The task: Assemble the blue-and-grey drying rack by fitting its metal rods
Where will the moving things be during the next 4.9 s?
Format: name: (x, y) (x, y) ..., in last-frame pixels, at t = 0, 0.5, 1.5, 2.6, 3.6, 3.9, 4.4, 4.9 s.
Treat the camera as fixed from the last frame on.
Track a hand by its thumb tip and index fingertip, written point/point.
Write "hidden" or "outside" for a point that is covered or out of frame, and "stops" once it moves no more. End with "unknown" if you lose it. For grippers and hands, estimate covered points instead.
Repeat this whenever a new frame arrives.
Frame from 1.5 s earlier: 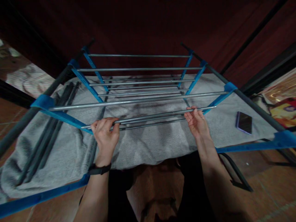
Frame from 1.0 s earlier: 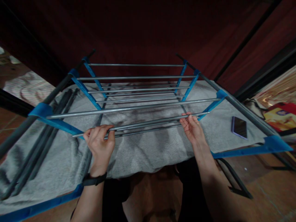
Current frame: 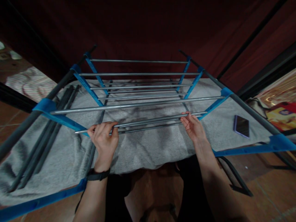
silver metal rod: (146, 121) (147, 121) (150, 123) (152, 126) (151, 124) (150, 124) (149, 123) (147, 123)
left hand: (116, 127)/(118, 125) (116, 127)/(118, 126) (112, 130)/(115, 123) (137, 131)/(141, 126) (131, 129)/(135, 125) (123, 128)/(128, 123) (107, 130)/(109, 123) (101, 135)/(104, 125)

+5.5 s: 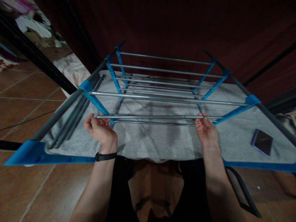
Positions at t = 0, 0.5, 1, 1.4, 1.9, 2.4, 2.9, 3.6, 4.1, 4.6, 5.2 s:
silver metal rod: (158, 117) (161, 117) (169, 119) (168, 123) (167, 123) (166, 119) (166, 116) (165, 116) (166, 117) (166, 119) (167, 119)
left hand: (96, 118)/(93, 115) (104, 114)/(104, 114) (112, 120)/(113, 122) (115, 124)/(115, 123) (126, 121)/(125, 119) (130, 113)/(136, 121) (143, 117)/(140, 117) (150, 116)/(146, 114) (151, 116)/(149, 113) (153, 116)/(151, 112) (154, 116)/(150, 113)
right hand: (203, 117)/(207, 121) (203, 116)/(204, 118) (202, 116)/(204, 118) (199, 121)/(200, 122) (200, 123)/(202, 123) (202, 120)/(205, 123) (202, 118)/(204, 121) (197, 116)/(199, 118) (199, 117)/(200, 117) (200, 117)/(200, 119) (203, 117)/(202, 121)

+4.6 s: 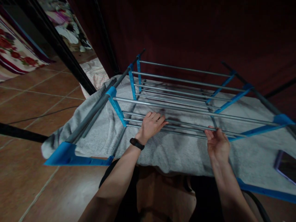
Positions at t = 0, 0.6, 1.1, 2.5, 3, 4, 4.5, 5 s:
silver metal rod: (180, 128) (181, 128) (186, 128) (180, 124) (178, 122) (178, 122) (180, 121) (180, 121)
left hand: (168, 124)/(166, 120) (169, 124)/(165, 120) (173, 129)/(171, 124) (167, 124)/(164, 122) (167, 123)/(167, 119) (169, 124)/(171, 119) (163, 121)/(170, 118) (164, 121)/(169, 117)
right hand: (217, 130)/(218, 132) (221, 130)/(219, 134) (228, 133)/(227, 136) (224, 127)/(220, 128) (225, 126)/(222, 127) (229, 127)/(224, 127) (226, 127)/(224, 127) (227, 128)/(224, 127)

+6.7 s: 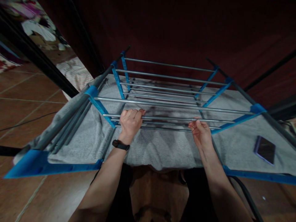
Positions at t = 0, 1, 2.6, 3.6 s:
silver metal rod: (166, 119) (166, 118) (166, 119) (161, 117)
left hand: (143, 113)/(143, 113) (143, 113)/(143, 114) (87, 105)/(107, 108) (88, 103)/(107, 109)
right hand: (197, 121)/(197, 120) (168, 124)/(165, 116) (150, 121)/(144, 115) (117, 116)/(117, 116)

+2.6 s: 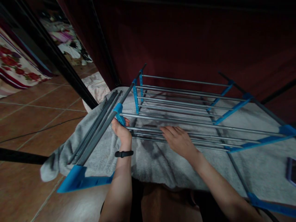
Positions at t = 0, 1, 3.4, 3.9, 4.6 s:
silver metal rod: (183, 135) (178, 132) (193, 132) stops
blue-and-grey drying rack frame: (185, 120) (182, 122) (178, 120) (181, 121) (185, 123)
right hand: (166, 136)/(161, 130) (136, 130)/(135, 130) (178, 151)/(171, 146) (186, 148)/(180, 146) (185, 150)/(179, 147)

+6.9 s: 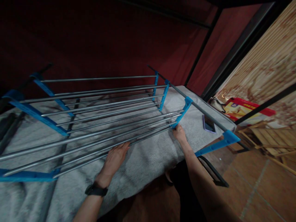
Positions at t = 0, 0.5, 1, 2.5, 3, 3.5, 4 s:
left hand: (128, 147)/(130, 144) (128, 148)/(130, 145) (128, 148)/(131, 144) (129, 147)/(131, 144) (129, 150)/(130, 146) (121, 153)/(123, 151) (115, 156)/(119, 152)

